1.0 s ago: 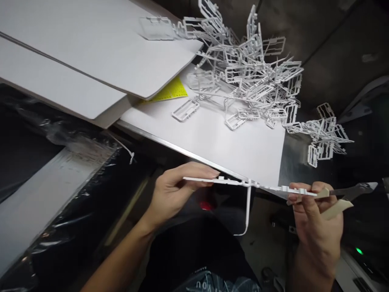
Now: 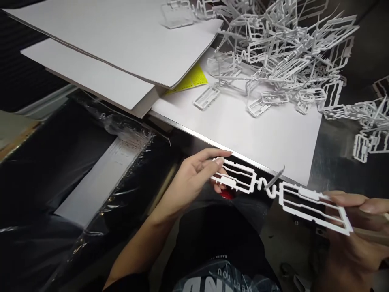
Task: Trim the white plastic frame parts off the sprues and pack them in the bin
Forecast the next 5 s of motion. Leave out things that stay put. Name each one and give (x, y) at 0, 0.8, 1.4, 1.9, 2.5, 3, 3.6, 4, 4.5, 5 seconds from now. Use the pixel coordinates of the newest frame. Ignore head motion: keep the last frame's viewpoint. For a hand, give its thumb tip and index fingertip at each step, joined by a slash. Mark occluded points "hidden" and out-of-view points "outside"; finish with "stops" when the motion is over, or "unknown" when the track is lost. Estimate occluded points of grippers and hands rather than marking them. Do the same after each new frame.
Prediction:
cutting pliers with beige handles: outside outside (293, 183) (279, 174) (285, 183) (280, 174) (280, 174) (284, 170) (294, 162) (305, 157)
white plastic sprue with frames: (270, 188) (276, 183) (273, 142) (282, 160) (277, 135) (284, 152) (285, 156) (283, 149) (279, 142) (276, 142)
left hand: (226, 158)/(231, 156) (239, 185)/(249, 161) (243, 149)/(236, 159) (260, 164)/(245, 172) (233, 146)/(248, 135) (231, 157)/(257, 157) (233, 160)/(260, 161) (236, 156)/(263, 154) (213, 137)/(224, 123) (255, 160)/(274, 113)
right hand: (322, 216)/(360, 212) (354, 193)/(371, 196) (299, 190)/(284, 186) (285, 180)/(267, 180) (294, 192)/(274, 186) (287, 183)/(268, 182) (290, 183)/(269, 184) (287, 170)/(273, 182) (278, 164)/(288, 157) (290, 158)/(293, 155)

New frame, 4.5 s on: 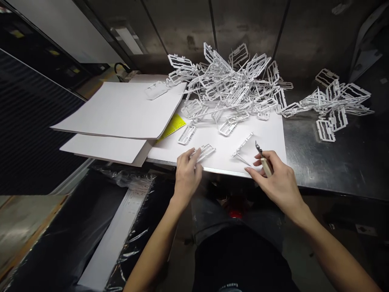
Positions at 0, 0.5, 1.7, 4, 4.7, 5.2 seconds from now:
cutting pliers with beige handles: (264, 161) (269, 154) (260, 161) (271, 149) stops
white plastic sprue with frames: (243, 149) (239, 151) (254, 149) hidden hidden hidden
left hand: (196, 162)/(201, 149) (228, 170)/(219, 134) (242, 164)/(237, 144) unknown
right hand: (247, 167)/(256, 159) (253, 159)/(256, 156) (258, 164)/(255, 170) unknown

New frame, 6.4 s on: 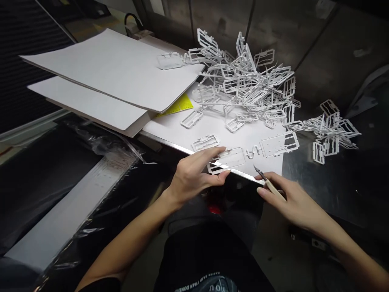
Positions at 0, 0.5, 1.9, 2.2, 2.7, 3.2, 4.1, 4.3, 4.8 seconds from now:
cutting pliers with beige handles: (267, 182) (265, 182) (300, 138) (308, 151) (277, 169) (274, 167) (274, 173) (275, 164) (275, 164)
white plastic sprue with frames: (253, 152) (264, 163) (245, 152) (269, 164) (268, 149) (269, 151) (296, 155) (292, 153) (288, 154)
white plastic frame part: (205, 144) (205, 144) (205, 144) (205, 144) (205, 144) (205, 144) (207, 145) (214, 146) (216, 144)
white plastic frame part: hidden hidden hidden (210, 151) hidden hidden (213, 149) (217, 150) (219, 148)
left hand: (230, 171)/(225, 152) (238, 180)/(235, 160) (231, 162)/(230, 133) (248, 166)/(253, 149) (240, 161)/(246, 144) (239, 163)/(246, 145) (206, 151)/(204, 137) (213, 157)/(209, 147) (210, 157)/(210, 149)
right hand: (260, 188)/(258, 185) (260, 186)/(251, 187) (264, 144)/(277, 143) (289, 149)/(291, 153) (269, 173)/(267, 163) (268, 173)/(263, 164) (269, 174)/(270, 161) (288, 151)/(290, 140) (294, 152)/(286, 150)

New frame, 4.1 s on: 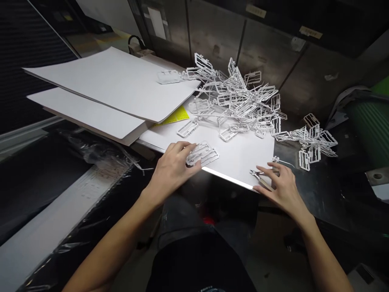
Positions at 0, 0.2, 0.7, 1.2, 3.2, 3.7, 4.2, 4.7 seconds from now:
cutting pliers with beige handles: (263, 178) (264, 170) (264, 170) (264, 170) (264, 170) (264, 170) (264, 170) hidden
white plastic sprue with frames: (281, 161) (278, 160) (276, 161) (271, 163) hidden hidden hidden hidden
white plastic frame part: (201, 152) (207, 154) (209, 153) (208, 152) (204, 144) (203, 144) (204, 146) (192, 130)
white plastic frame part: (205, 157) (210, 158) (211, 156) (210, 154) (207, 148) (206, 147) (208, 147) (188, 134)
left hand: (199, 159)/(198, 145) (206, 164)/(202, 155) (203, 164)/(203, 157) (203, 163)/(202, 154) (196, 150)/(200, 136) (196, 152)/(200, 136) (205, 154)/(204, 142) (197, 149)/(195, 131)
right hand: (258, 180)/(259, 167) (275, 157)/(276, 148) (281, 159)/(274, 157) (272, 158)/(269, 157) (285, 196)/(284, 182) (245, 183)/(236, 176) (256, 175)/(249, 166) (172, 198)/(156, 198)

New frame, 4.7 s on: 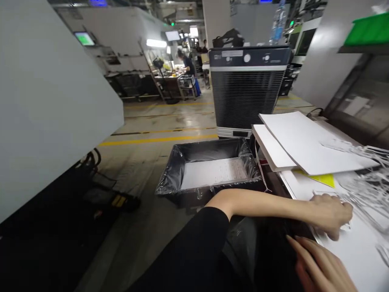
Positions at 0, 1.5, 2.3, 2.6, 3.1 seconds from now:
white plastic frame part: (340, 209) (210, 169) (214, 167) (215, 169) (213, 166)
white plastic frame part: (343, 215) (210, 169) (214, 167) (215, 169) (213, 166)
left hand: (336, 233)/(343, 213) (213, 169)/(208, 168) (216, 168)/(213, 167) (218, 170)/(214, 167) (216, 165)/(212, 165)

